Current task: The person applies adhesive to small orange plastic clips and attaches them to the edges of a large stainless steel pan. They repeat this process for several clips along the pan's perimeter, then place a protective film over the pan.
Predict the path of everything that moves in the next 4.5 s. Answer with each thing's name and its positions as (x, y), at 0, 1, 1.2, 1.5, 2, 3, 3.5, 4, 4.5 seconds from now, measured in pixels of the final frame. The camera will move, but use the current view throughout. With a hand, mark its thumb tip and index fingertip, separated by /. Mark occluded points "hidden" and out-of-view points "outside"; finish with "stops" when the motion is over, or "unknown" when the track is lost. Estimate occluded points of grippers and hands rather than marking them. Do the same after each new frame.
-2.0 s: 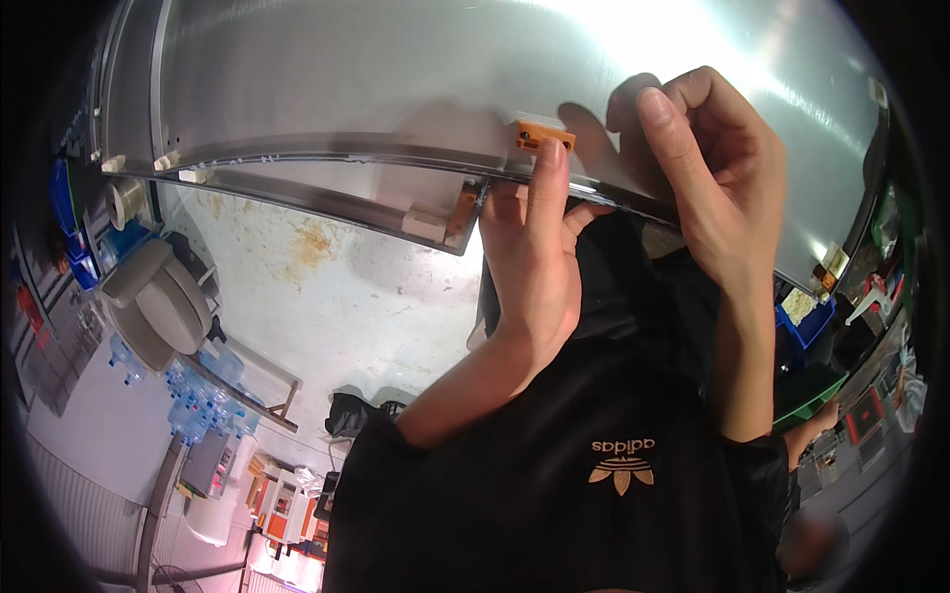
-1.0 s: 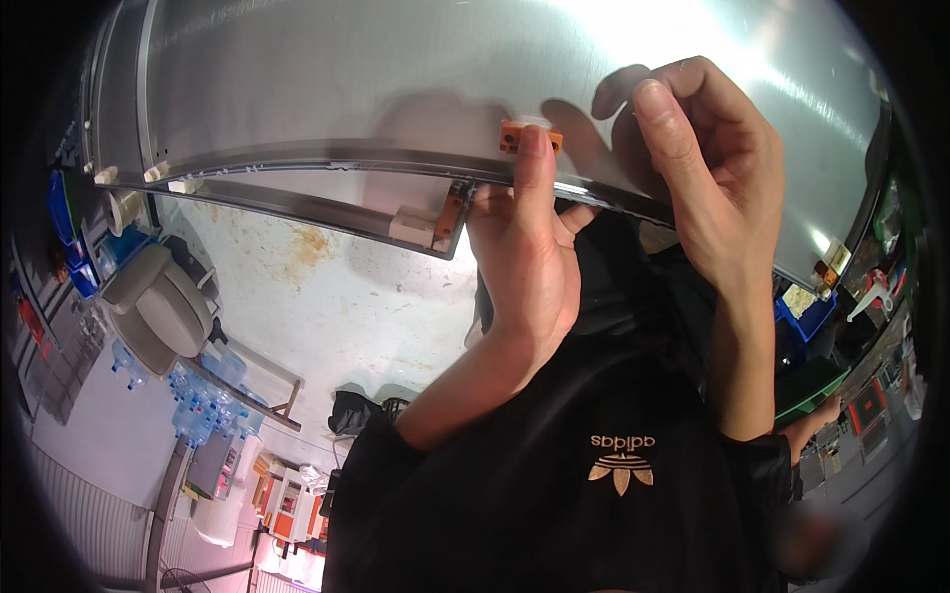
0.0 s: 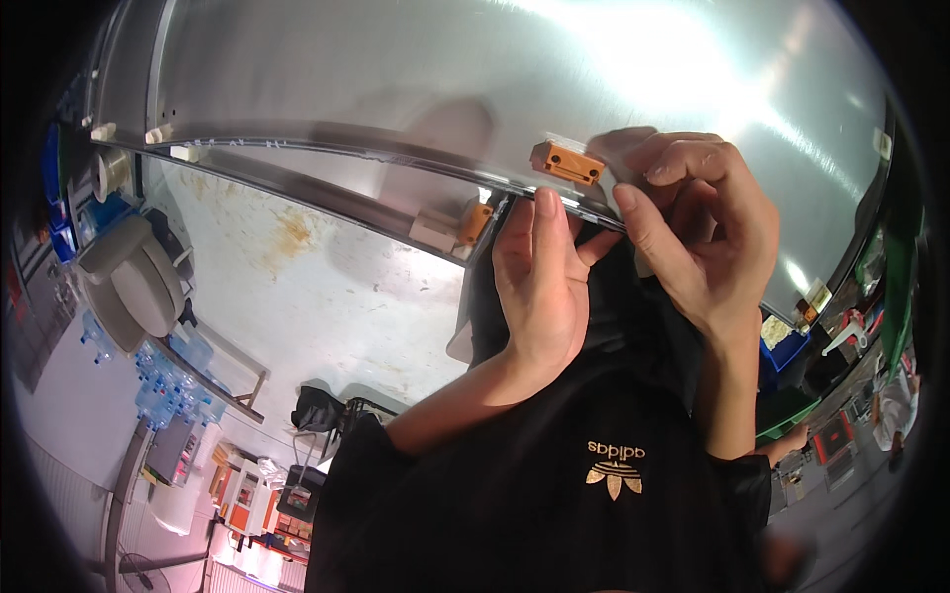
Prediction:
left hand: (520, 188)/(568, 152) (534, 184)/(581, 145) (534, 186)/(582, 148) (532, 185)/(582, 151) (545, 187)/(589, 151) (543, 188)/(591, 156) (563, 183)/(595, 157) stops
right hand: (627, 183)/(657, 172) (602, 188)/(644, 193) (601, 187)/(643, 193) (600, 190)/(651, 199) (601, 188)/(652, 191) (601, 190)/(649, 192) (595, 190)/(646, 193) stops

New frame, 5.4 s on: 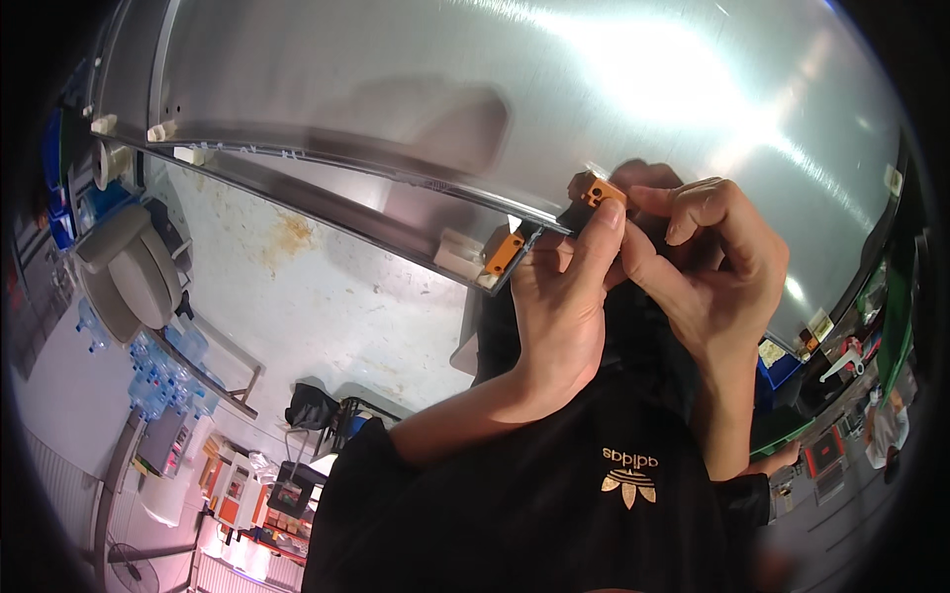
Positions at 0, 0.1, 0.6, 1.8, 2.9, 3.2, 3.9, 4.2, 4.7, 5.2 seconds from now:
large stainless steel panel with black film backing: (534, 96) (536, 92) (564, 86) (562, 99) (557, 100) (554, 96) (574, 98) (625, 107) (677, 119) (750, 91)
small orange plastic clip: (604, 196) (611, 202) (600, 191) (603, 188) (606, 187) (608, 187) (598, 181) (594, 174) (584, 159) (605, 176)
left hand: (606, 209)/(624, 194) (602, 213)/(618, 197) (557, 210)/(591, 180) (562, 211)/(591, 169) (567, 205)/(600, 174) (568, 204)/(609, 192) (564, 180)/(586, 158) (603, 182)/(575, 131) (592, 165)/(576, 128) (505, 236)/(482, 220)
right hand: (627, 222)/(676, 231) (627, 227)/(678, 211) (670, 358)/(705, 347) (624, 217)/(655, 175) (627, 214)/(649, 181) (631, 213)/(649, 181) (721, 370)/(733, 314) (676, 364)/(689, 331) (714, 328)/(717, 307) (715, 293)/(738, 287)

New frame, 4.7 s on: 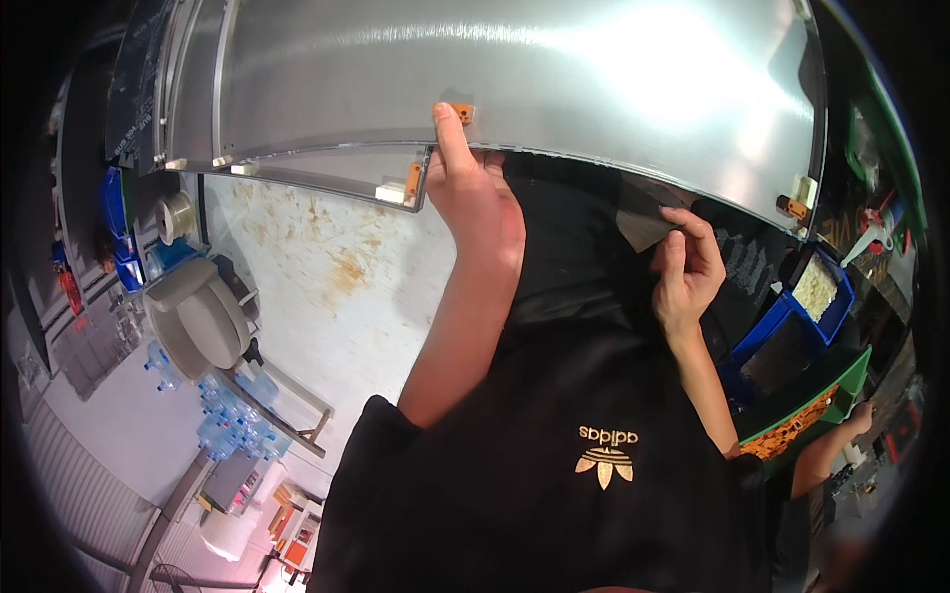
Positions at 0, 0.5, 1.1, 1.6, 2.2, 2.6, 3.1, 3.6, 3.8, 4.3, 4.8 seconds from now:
large stainless steel panel with black film backing: (512, 59) (519, 7) outside hidden hidden hidden hidden hidden hidden hidden hidden
small orange plastic clip: (457, 114) (452, 112) (268, 79) hidden hidden hidden hidden hidden hidden hidden hidden
left hand: (440, 109)/(461, 101) (424, 181)/(395, 168) (252, 126)/(204, 134) unknown
right hand: (667, 230)/(664, 210) (632, 183)/(636, 159) (708, 181)/(772, 165) unknown

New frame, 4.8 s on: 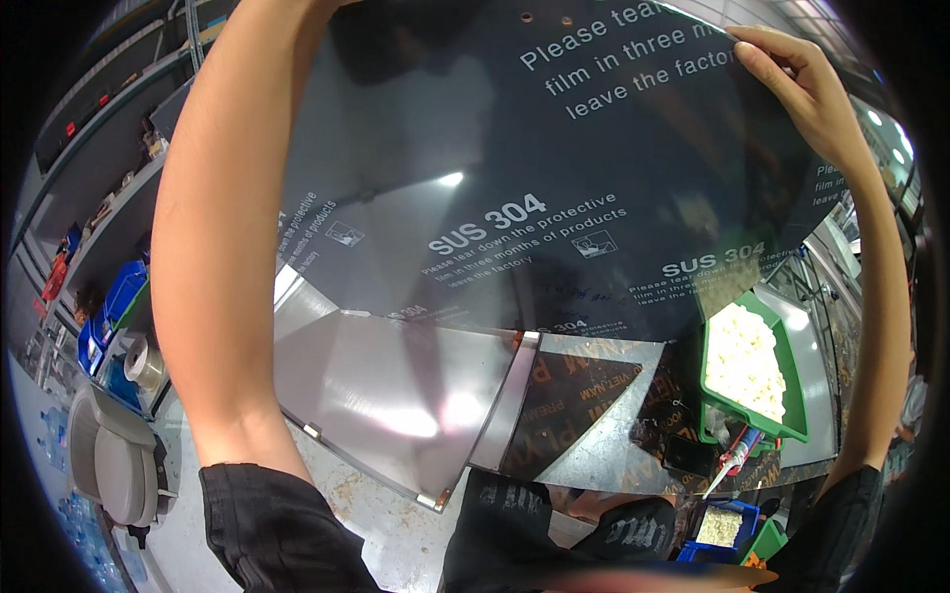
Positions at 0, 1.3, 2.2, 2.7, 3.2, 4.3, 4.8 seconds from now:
large stainless steel panel with black film backing: (534, 172) (528, 171) (528, 173) (536, 178) (546, 179) (537, 185) (545, 304)
right hand: (744, 55)/(728, 40) (731, 55)/(717, 33) (725, 53)/(712, 35) (721, 54)/(709, 37) (720, 57)/(708, 40) (728, 65)/(715, 43) (783, 240)/(832, 203)

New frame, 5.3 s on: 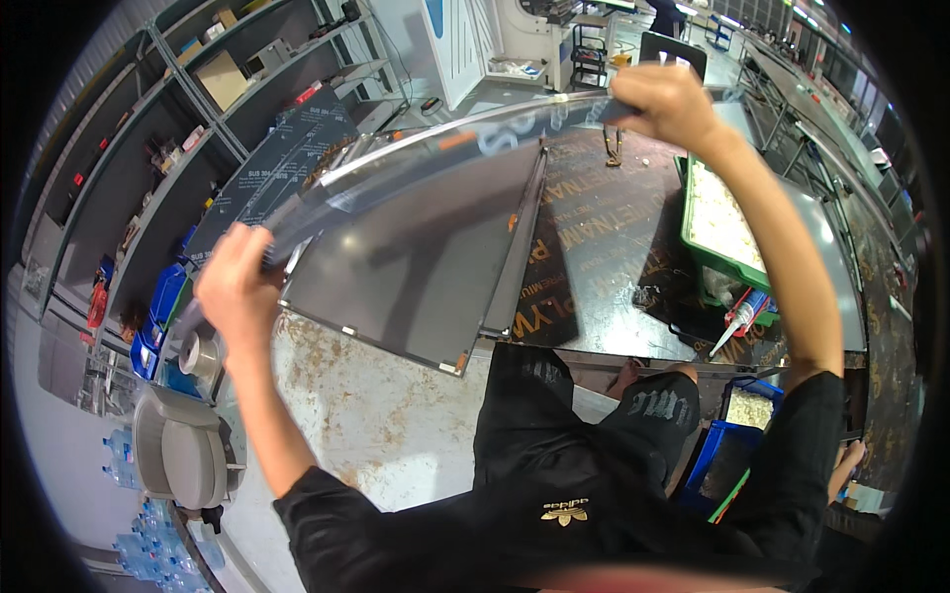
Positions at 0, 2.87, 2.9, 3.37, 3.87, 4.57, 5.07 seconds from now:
large stainless steel panel with black film backing: (445, 163) (507, 241) stops
small orange plastic clip: (456, 141) (553, 313) stops
left hand: (273, 259)/(262, 238) (610, 409)/(594, 418) (609, 410)/(594, 419) (609, 388)/(594, 394) (612, 411)/(599, 419) (615, 413)/(601, 419) (621, 418)/(606, 421)
right hand: (605, 123)/(629, 95) (812, 292)/(834, 274) (812, 292)/(834, 274) (802, 278)/(823, 268) (798, 252)/(815, 241) (785, 242)/(799, 239) (745, 270)/(753, 277)

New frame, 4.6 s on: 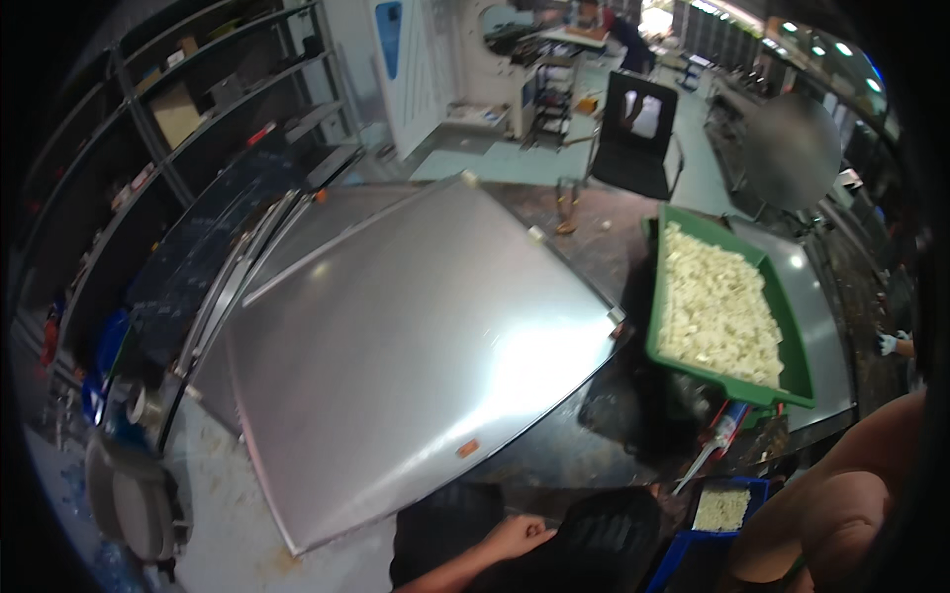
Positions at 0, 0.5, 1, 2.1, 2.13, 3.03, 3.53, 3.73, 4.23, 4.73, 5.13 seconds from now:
small orange plastic clip: hidden hidden hidden (718, 544) (700, 543) (628, 505) (631, 504) (628, 501) (631, 494) (627, 486) (636, 490)
red caulking gun with adhesive tube: (729, 423) (729, 423) (729, 423) (729, 423) (729, 423) (710, 417) (704, 424) (706, 424) stops
left hand: (554, 535)/(539, 539) (562, 539)/(546, 540) (565, 510)/(561, 511) (598, 537)/(597, 535) (608, 537)/(609, 534) (622, 508)/(625, 491) (630, 506)/(628, 488) (631, 507)/(624, 484) (625, 487)/(635, 480) (626, 494)/(623, 473) (634, 493)/(630, 474)
right hand: (818, 437)/(843, 435) (737, 438)/(747, 447) (555, 554)/(563, 539) (725, 556)/(737, 546) (697, 554)/(713, 541) (770, 399)/(783, 375) (767, 384)/(771, 375) (767, 384)/(772, 373) (767, 383)/(772, 376) (772, 390)/(779, 382) (770, 390)/(778, 380)

